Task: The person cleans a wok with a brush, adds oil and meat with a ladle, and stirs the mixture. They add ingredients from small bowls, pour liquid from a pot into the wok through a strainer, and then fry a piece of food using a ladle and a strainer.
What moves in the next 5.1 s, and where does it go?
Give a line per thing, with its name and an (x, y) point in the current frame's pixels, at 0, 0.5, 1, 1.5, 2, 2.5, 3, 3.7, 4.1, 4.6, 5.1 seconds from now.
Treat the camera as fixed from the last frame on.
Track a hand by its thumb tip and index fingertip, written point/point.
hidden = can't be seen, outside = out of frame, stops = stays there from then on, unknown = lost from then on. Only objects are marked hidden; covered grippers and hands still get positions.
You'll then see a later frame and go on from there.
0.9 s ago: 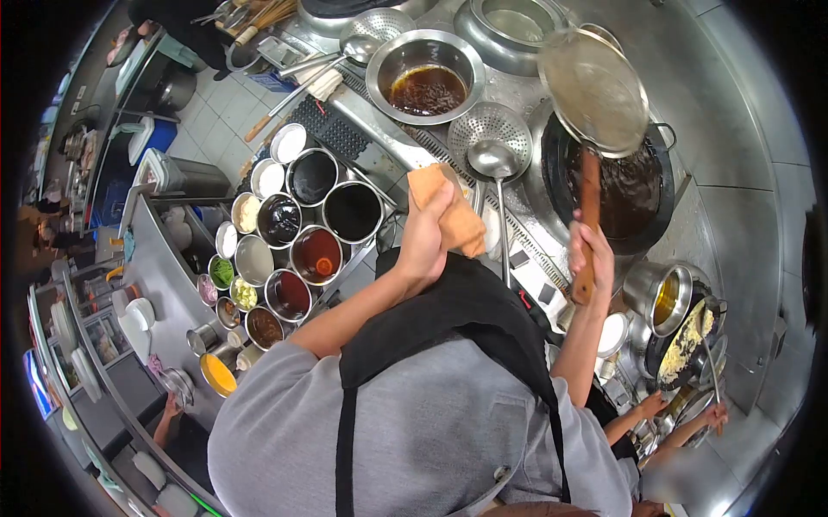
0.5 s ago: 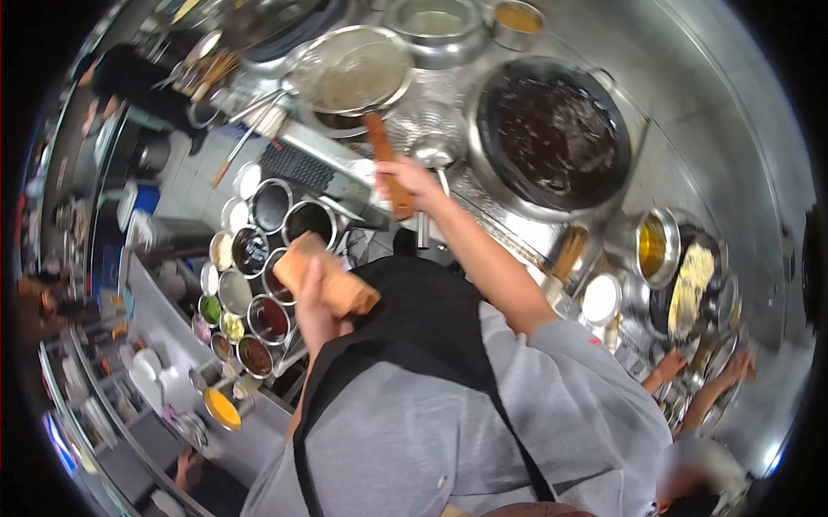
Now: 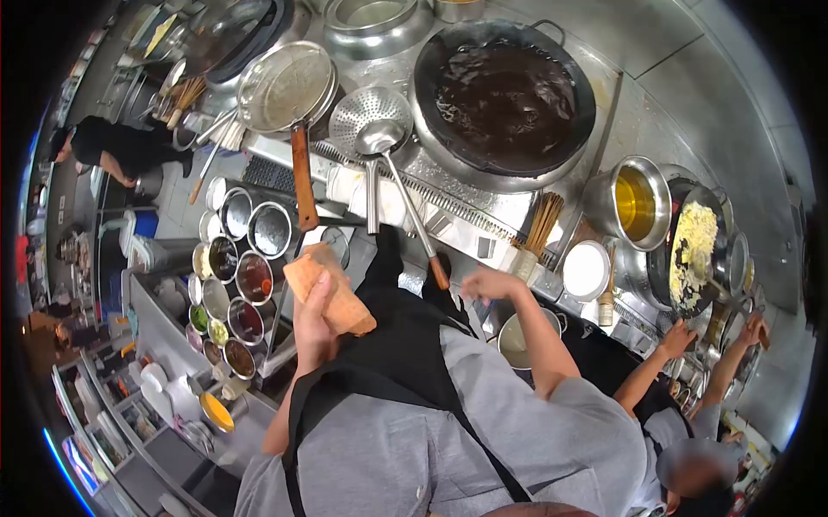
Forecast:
folded orange cloth: (329, 291) (318, 340) (266, 451) outside stops
long steel ladle: (379, 137) (379, 137) (379, 137) (376, 140) (373, 143) (370, 146) (445, 223) (387, 131) (363, 151) (371, 108) (363, 111)
small steel bowl: hidden (293, 465) (293, 465) (293, 465) (293, 465) (276, 442) (277, 277) (316, 162) (305, 174) (205, 326) (292, 443)
orange piece of fish: hidden (293, 464) (293, 464) (293, 464) (293, 464) (277, 440) (303, 263) (329, 158) (332, 174) (310, 174) (310, 174)
left hand: (319, 274)/(319, 261) (309, 323)/(305, 311) (249, 458)/(255, 450) outside (289, 458)/(296, 449) (291, 456)/(288, 456) (291, 289)/(288, 276) (294, 157)/(290, 151) (296, 144)/(296, 143) (225, 281)/(220, 281) (310, 450)/(311, 445)
right hand: (464, 295)/(466, 298) (483, 285)/(481, 285) (395, 302)/(397, 291) (276, 371)/(277, 361) (282, 377)/(288, 372) (341, 266)/(340, 250) (424, 258)/(430, 252) (452, 280)/(452, 271) (427, 289)/(424, 281) (425, 222)/(429, 206) (400, 234)/(405, 229)

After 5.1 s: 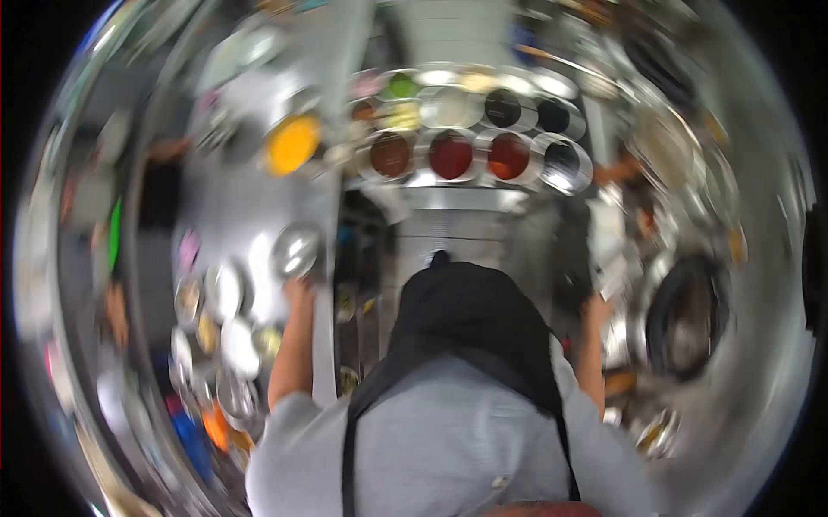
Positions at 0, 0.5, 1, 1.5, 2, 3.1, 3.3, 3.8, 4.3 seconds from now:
mesh strainer with wooden handle: (666, 149) (666, 149) (666, 149) (666, 149) (666, 149) (667, 152) (678, 154) (727, 298) (696, 309)
long steel ladle: (674, 230) (680, 232) (695, 247) (681, 257) (718, 306) (672, 223) (660, 230) stops
orange piece of fish: (672, 236) (672, 236) (674, 253) (694, 262) (720, 301) (704, 305) (704, 305) (704, 305) hidden
left hand: (293, 274)/(298, 271) (585, 255)/(579, 247) (611, 285)/(606, 286) (607, 271)/(605, 268) (617, 283)/(616, 278) (633, 168)/(637, 186) (629, 178)/(632, 187) (674, 249)/(677, 242) (658, 268)/(668, 262)
right hand: (598, 289)/(601, 290) (614, 309)/(617, 309) (638, 345)/(632, 346) (635, 360)/(629, 350) (669, 355)/(666, 351) (600, 302)/(607, 303) (590, 297)/(598, 301) (555, 346)/(546, 346) (496, 362)/(495, 363)

